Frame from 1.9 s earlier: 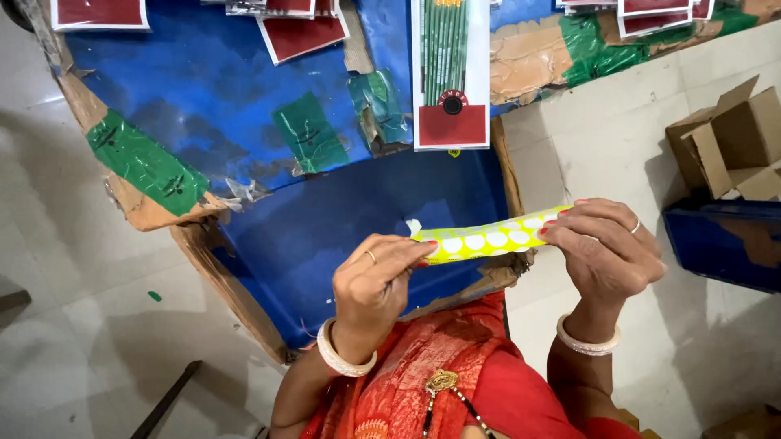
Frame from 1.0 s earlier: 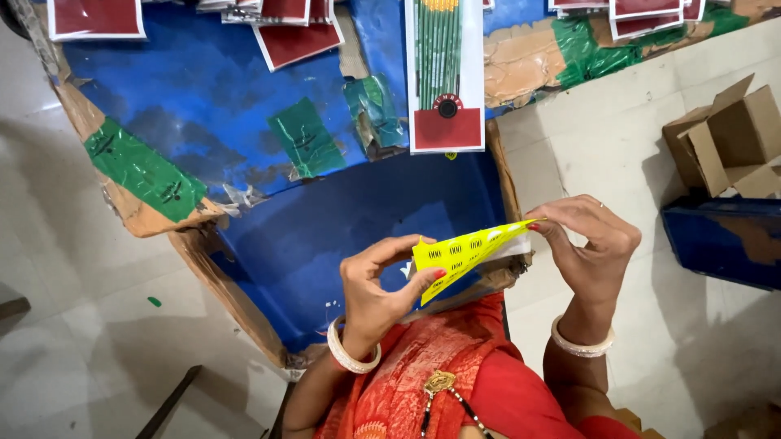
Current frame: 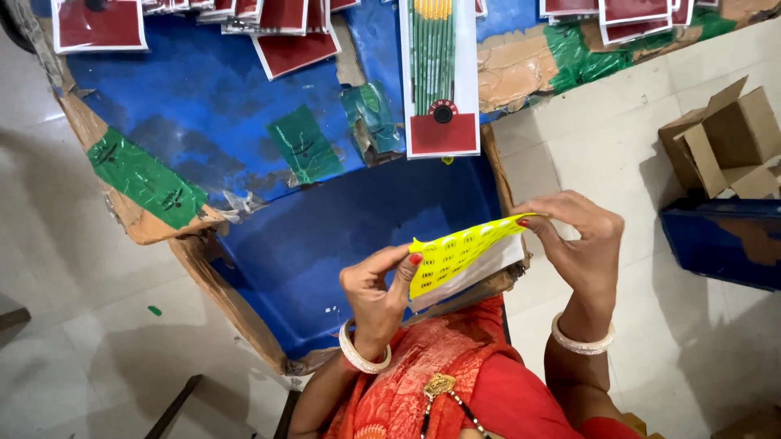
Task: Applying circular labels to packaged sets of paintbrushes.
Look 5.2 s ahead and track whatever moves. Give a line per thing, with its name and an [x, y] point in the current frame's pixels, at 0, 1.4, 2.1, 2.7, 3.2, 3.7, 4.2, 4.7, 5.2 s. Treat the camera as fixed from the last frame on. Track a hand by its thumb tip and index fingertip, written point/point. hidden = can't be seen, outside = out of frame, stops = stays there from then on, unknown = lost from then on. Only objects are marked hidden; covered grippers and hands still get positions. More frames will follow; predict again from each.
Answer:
yellow sticker sheet: [464, 256] [451, 259] [445, 237] [439, 232] [438, 231] [438, 231] [438, 231] [432, 230] [432, 234]
round yellow sticker: hidden [422, 241] [446, 109] [441, 110] [438, 111] [439, 111] [437, 109] [436, 90] [436, 90]
left hand: [418, 255]/[415, 245] [412, 248]/[411, 238] [378, 232]/[380, 226] [372, 227]/[373, 220] [372, 227]/[371, 220] [372, 227]/[372, 219] [372, 228]/[372, 221] [369, 227]/[369, 221] [364, 226]/[365, 217]
right hand: [523, 215]/[524, 201] [431, 242]/[430, 232] [458, 104]/[454, 92] [449, 106]/[447, 102] [448, 103]/[446, 96] [448, 103]/[451, 97] [444, 103]/[450, 95] [467, 100]/[469, 64] [495, 70]/[492, 8]

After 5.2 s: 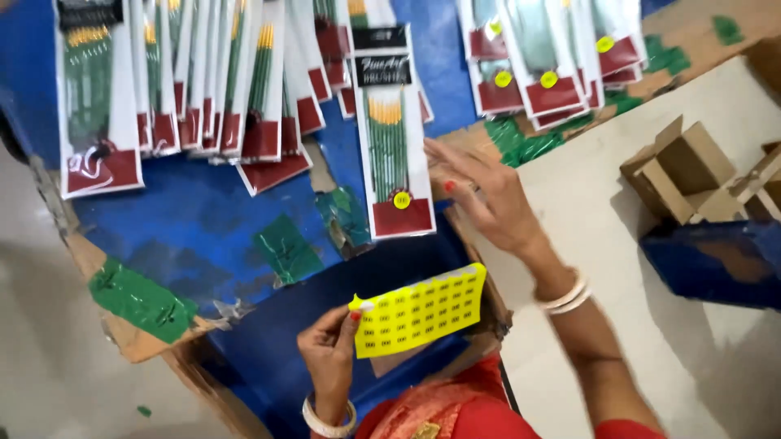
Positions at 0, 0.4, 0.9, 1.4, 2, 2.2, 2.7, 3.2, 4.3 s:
yellow sticker sheet: [419, 312] [411, 309] [413, 310] [401, 306] [405, 306] [411, 306] [406, 311] [414, 316] [415, 304]
paintbrush pack: [392, 144] [398, 135] [549, 23] [538, 61] stops
paintbrush pack: [381, 43] [381, 43] [381, 43] [372, 28] [392, 113] [378, 146] stops
round yellow sticker: [402, 200] [409, 193] [556, 83] [550, 79] stops
round yellow sticker: hidden hidden hidden hidden hidden hidden hidden [385, 303] [414, 197]
left hand: [356, 313]/[356, 304] [351, 311]/[348, 301] [352, 311]/[350, 300] [342, 306]/[337, 295] [344, 312]/[343, 304] [348, 310]/[350, 301] [369, 319]/[368, 303] [381, 311]/[384, 317] [365, 310]/[368, 308]
right hand: [444, 186]/[433, 141] [411, 179]/[448, 104] [584, 59]/outside [355, 77]/[395, 33] [432, 179]/[437, 119] [426, 198]/[440, 145] [406, 306]/[392, 288] [395, 306]/[382, 289] [422, 194]/[416, 186]

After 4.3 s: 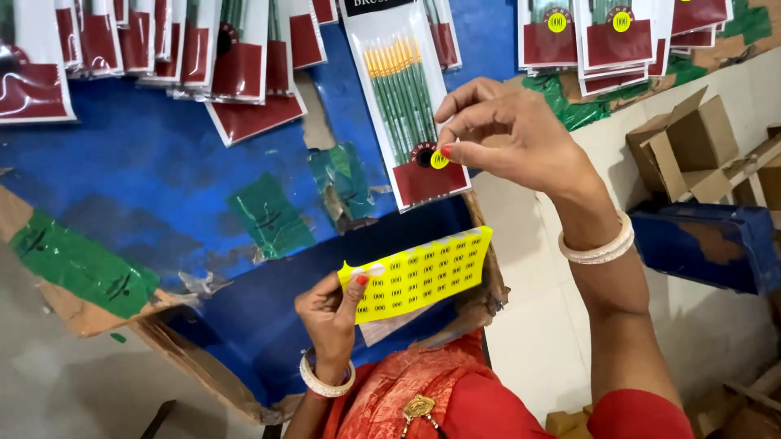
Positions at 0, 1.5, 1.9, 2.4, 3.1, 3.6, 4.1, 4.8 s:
yellow sticker sheet: [417, 276] [410, 274] [408, 270] [405, 279] [393, 286] [392, 277] [401, 281] [399, 302]
paintbrush pack: [402, 88] [402, 88] [402, 88] [402, 88] [400, 80] outside [617, 11] [617, 11]
paintbrush pack: [443, 30] [443, 30] [443, 30] [443, 30] [443, 30] [443, 30] outside [411, 81]
round yellow sticker: [439, 159] [425, 162] [424, 156] [429, 158] [418, 139] [551, 95] [615, 20] [615, 20]
left hand: [362, 277]/[364, 274] [356, 276]/[356, 275] [354, 274]/[353, 278] [354, 276]/[354, 269] [340, 285]/[341, 274] [338, 277]/[338, 267] [346, 275]/[350, 268] [348, 296]/[353, 294]
right hand: [450, 156]/[444, 144] [430, 155]/[429, 145] [431, 152]/[435, 143] [433, 221]/[439, 147] [402, 135]/[479, 53] [559, 74]/[591, 20] outside [410, 313]/[388, 261]

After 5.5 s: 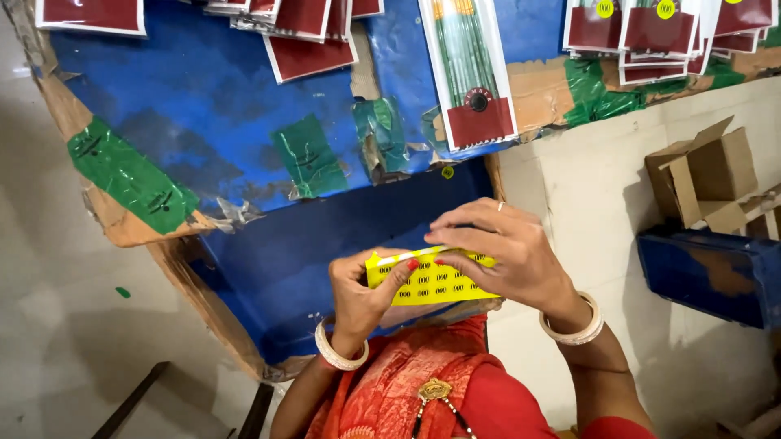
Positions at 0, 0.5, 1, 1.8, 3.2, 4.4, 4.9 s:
yellow sticker sheet: [433, 276] [435, 273] [439, 263] [431, 258] [427, 260] [410, 252] [412, 250]
paintbrush pack: [467, 51] [467, 51] [467, 51] [467, 51] [467, 51] [521, 37] outside
round yellow sticker: hidden [424, 248] [486, 106] [474, 109] [476, 104] [538, 109] hidden
left hand: [411, 263]/[411, 258] [410, 257]/[410, 252] [399, 256]/[398, 254] [391, 252]/[390, 250] [388, 254]/[388, 251] [368, 245]/[365, 240] [371, 241]/[370, 236]
right hand: [438, 258]/[432, 235] [434, 254]/[435, 250] [499, 101]/[495, 92] [484, 104]/[478, 95] [484, 93]/[507, 52] [524, 111]/[571, 40] outside

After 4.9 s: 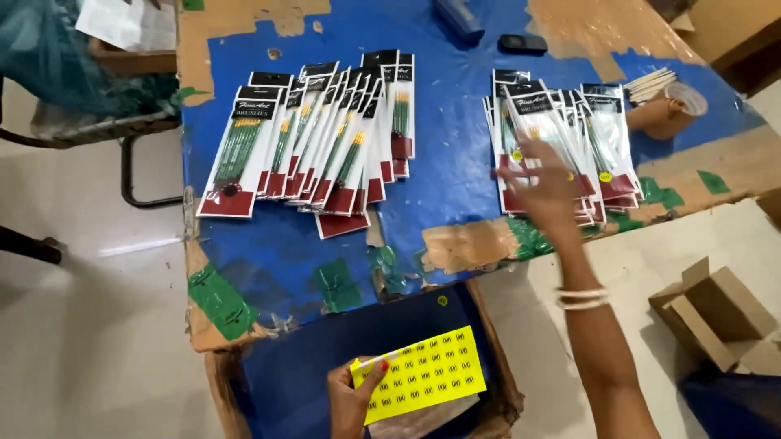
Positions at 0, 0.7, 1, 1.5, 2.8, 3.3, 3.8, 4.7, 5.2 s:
yellow sticker sheet: [421, 373] [398, 373] [413, 376] [405, 377] hidden hidden [405, 377] [400, 369] [405, 369]
paintbrush pack: [543, 144] [500, 112] [542, 138] [514, 124] hidden hidden hidden hidden hidden
bunch of labeled paintbrush packs: [552, 154] [519, 125] [550, 147] [521, 136] outside outside outside outside hidden
bunch of labeled paintbrush packs: [600, 146] [600, 146] [600, 146] [600, 146] [600, 146] [574, 133] [576, 148] [467, 103] outside
left hand: [386, 366]/[385, 363] [355, 379]/[353, 374] [373, 367]/[373, 367] [364, 372]/[363, 369] unknown
right hand: [496, 173]/[516, 145] [483, 102]/[527, 80] [522, 170]/[570, 158] [512, 152]/[547, 149] [338, 20]/outside [601, 128]/[632, 116] [538, 158]/[587, 144] [496, 109]/[498, 107] outside

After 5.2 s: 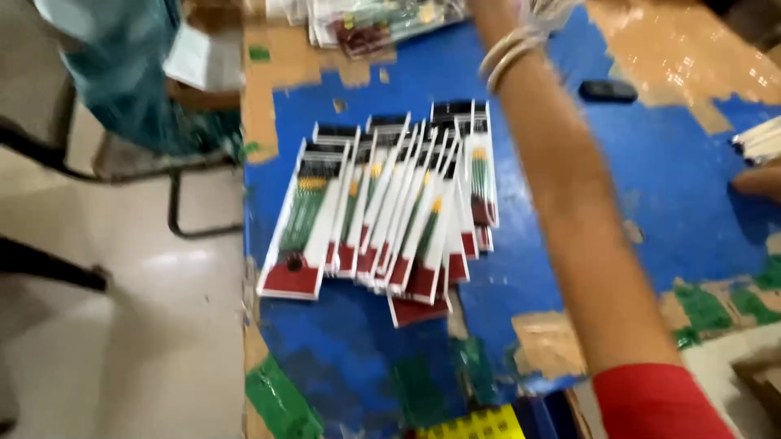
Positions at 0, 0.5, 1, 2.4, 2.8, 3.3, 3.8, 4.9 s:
paintbrush pack: [304, 219] [304, 219] [304, 219] [374, 222] [647, 240] [634, 307] [636, 316] [612, 306]
right hand: outside [626, 373]/[602, 292] [386, 261]/[372, 224] [362, 272]/[359, 265] [581, 229]/[568, 216] [593, 352]/[585, 337] [553, 352]/[574, 299] outside

